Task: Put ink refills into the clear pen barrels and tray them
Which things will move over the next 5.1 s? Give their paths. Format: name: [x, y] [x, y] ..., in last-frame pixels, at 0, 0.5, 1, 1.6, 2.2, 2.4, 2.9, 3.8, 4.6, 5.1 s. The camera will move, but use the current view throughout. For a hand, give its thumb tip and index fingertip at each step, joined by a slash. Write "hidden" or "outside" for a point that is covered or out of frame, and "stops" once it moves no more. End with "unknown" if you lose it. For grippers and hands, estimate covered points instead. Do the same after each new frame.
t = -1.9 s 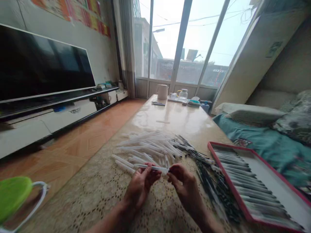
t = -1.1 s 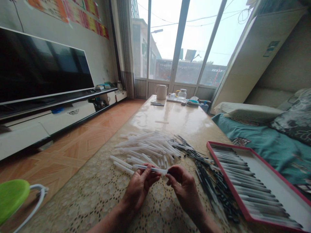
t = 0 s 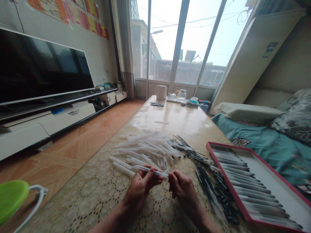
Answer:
clear pen barrel: [152, 171] [152, 171] [153, 171] [153, 171] [156, 174] [167, 162] [169, 163] [167, 172] [163, 183] [194, 154]
left hand: [156, 169]/[155, 170] [156, 168]/[155, 170] [155, 168]/[154, 169] [156, 169]/[155, 170] [163, 176]/[163, 173] [163, 180]/[166, 177] [160, 182]/[165, 179] [154, 168]/[154, 168] [158, 176]/[159, 179] [155, 169]/[155, 165]
right hand: [170, 174]/[170, 186] [170, 174]/[170, 185] [169, 177]/[168, 180] [170, 176]/[169, 184] [168, 181]/[165, 180] [177, 171]/[173, 170] [177, 171]/[173, 171] [178, 177]/[174, 176] [166, 183]/[166, 198] [200, 162]/[195, 161]

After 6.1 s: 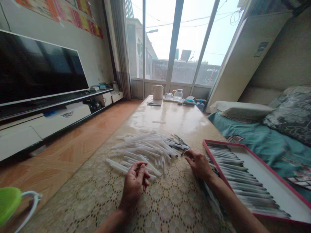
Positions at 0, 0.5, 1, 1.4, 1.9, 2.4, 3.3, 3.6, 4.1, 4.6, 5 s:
clear pen barrel: hidden [170, 150] [156, 172] [151, 170] [147, 169] [144, 167] [147, 166] [145, 166] [146, 167] [149, 169] [149, 169]
black ink refill: hidden hidden hidden hidden [194, 174] [171, 174] hidden hidden hidden hidden hidden
left hand: [147, 164]/[147, 164] [147, 165]/[148, 167] [156, 172]/[158, 171] [152, 168]/[153, 170] [148, 166]/[149, 168] [145, 165]/[144, 166] [145, 167]/[146, 165] [144, 166]/[145, 165] [147, 167]/[147, 166] [150, 167]/[150, 167] [151, 168]/[149, 167]
right hand: [187, 155]/[185, 155] [178, 152]/[177, 154] [174, 175]/[173, 178] [202, 172]/[202, 169] [196, 168]/[195, 172] [179, 178]/[179, 183] [183, 158]/[181, 163] [182, 155]/[182, 154] [171, 165]/[170, 165] [164, 174]/[164, 173] [163, 173]/[165, 172]

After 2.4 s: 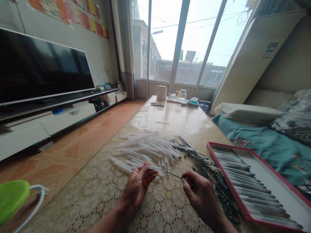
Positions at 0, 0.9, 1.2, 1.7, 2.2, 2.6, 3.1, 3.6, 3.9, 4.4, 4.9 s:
clear pen barrel: [148, 167] [150, 166] [148, 166] [150, 167] [152, 169] [153, 169] [154, 170] [156, 170] [156, 171] [156, 172] [157, 175]
left hand: [149, 165]/[148, 166] [149, 167]/[150, 165] [148, 166]/[149, 165] [151, 167]/[150, 166] [154, 167]/[154, 167] [154, 168]/[153, 167] [157, 169]/[157, 169] [160, 170]/[159, 169] [159, 170]/[158, 170] [160, 171]/[159, 171] [159, 174]/[160, 175]
right hand: [183, 180]/[183, 185] [187, 159]/[185, 164] [186, 156]/[186, 155] [175, 166]/[174, 166] [167, 174]/[168, 174] [167, 174]/[169, 173] [170, 173]/[169, 180] [172, 174]/[172, 182] [171, 175]/[171, 177] [172, 177]/[172, 185] [172, 178]/[171, 187]

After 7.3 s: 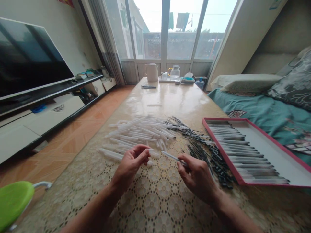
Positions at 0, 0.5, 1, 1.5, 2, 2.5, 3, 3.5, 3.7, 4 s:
clear pen barrel: [174, 158] [170, 161] [167, 161] [164, 163] [171, 154] [224, 124] hidden hidden hidden hidden
clear pen barrel: hidden hidden hidden hidden hidden hidden hidden [165, 131] [174, 134] [157, 155]
left hand: [151, 152]/[151, 151] [153, 154]/[153, 154] [156, 157]/[156, 157] [159, 161]/[158, 161] [158, 161]/[159, 153] [149, 151]/[150, 150] [149, 150]/[149, 151] [150, 150]/[151, 152] [152, 152]/[152, 154] [154, 155]/[157, 149]
right hand: [179, 164]/[177, 165] [177, 167]/[175, 168] [175, 168]/[173, 170] [173, 168]/[175, 175] [181, 161]/[180, 168] [232, 126]/[229, 125] [210, 121]/[207, 121] [175, 138]/[174, 138] [181, 138]/[182, 140] [175, 159]/[175, 164]

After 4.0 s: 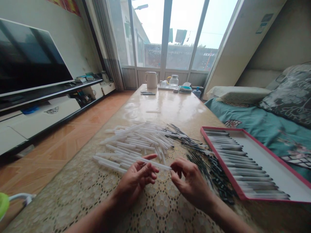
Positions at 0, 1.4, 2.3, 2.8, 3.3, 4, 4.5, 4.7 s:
clear pen barrel: [155, 164] [151, 164] [147, 159] stops
pile of black refills and pen parts: [205, 167] [205, 167] [205, 167] [203, 166] [196, 161] [184, 150] stops
left hand: [153, 164]/[156, 158] [151, 162]/[153, 163] [143, 160]/[145, 158] [144, 160]/[145, 158] [144, 161]/[146, 160] [146, 161]/[145, 160] stops
right hand: [175, 170]/[175, 175] [174, 174]/[175, 175] [211, 156]/[206, 155] [216, 186]/[216, 166] [195, 173]/[202, 158] [198, 149]/[194, 147] [199, 160]/[194, 160] [192, 156]/[191, 158]

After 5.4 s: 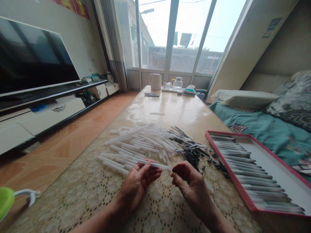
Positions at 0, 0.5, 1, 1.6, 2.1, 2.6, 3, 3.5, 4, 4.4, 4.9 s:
clear pen barrel: [154, 164] [154, 166] [157, 168] [157, 168] [157, 169] [157, 168] [157, 168] [156, 172] [173, 162] stops
left hand: [152, 163]/[152, 163] [153, 164]/[152, 164] [156, 166]/[155, 166] [156, 165]/[155, 166] [156, 167]/[157, 168] [156, 167]/[156, 167] [156, 167]/[156, 167] [164, 175]/[166, 174] [151, 162]/[156, 156] [153, 163]/[153, 164] [152, 165]/[156, 166]
right hand: [172, 174]/[174, 173] [170, 174]/[172, 174] [176, 169]/[174, 180] [175, 172]/[173, 178] [176, 172]/[176, 185] [175, 173]/[174, 182] [175, 173]/[174, 180] [172, 177]/[169, 179] [179, 171]/[176, 175] stops

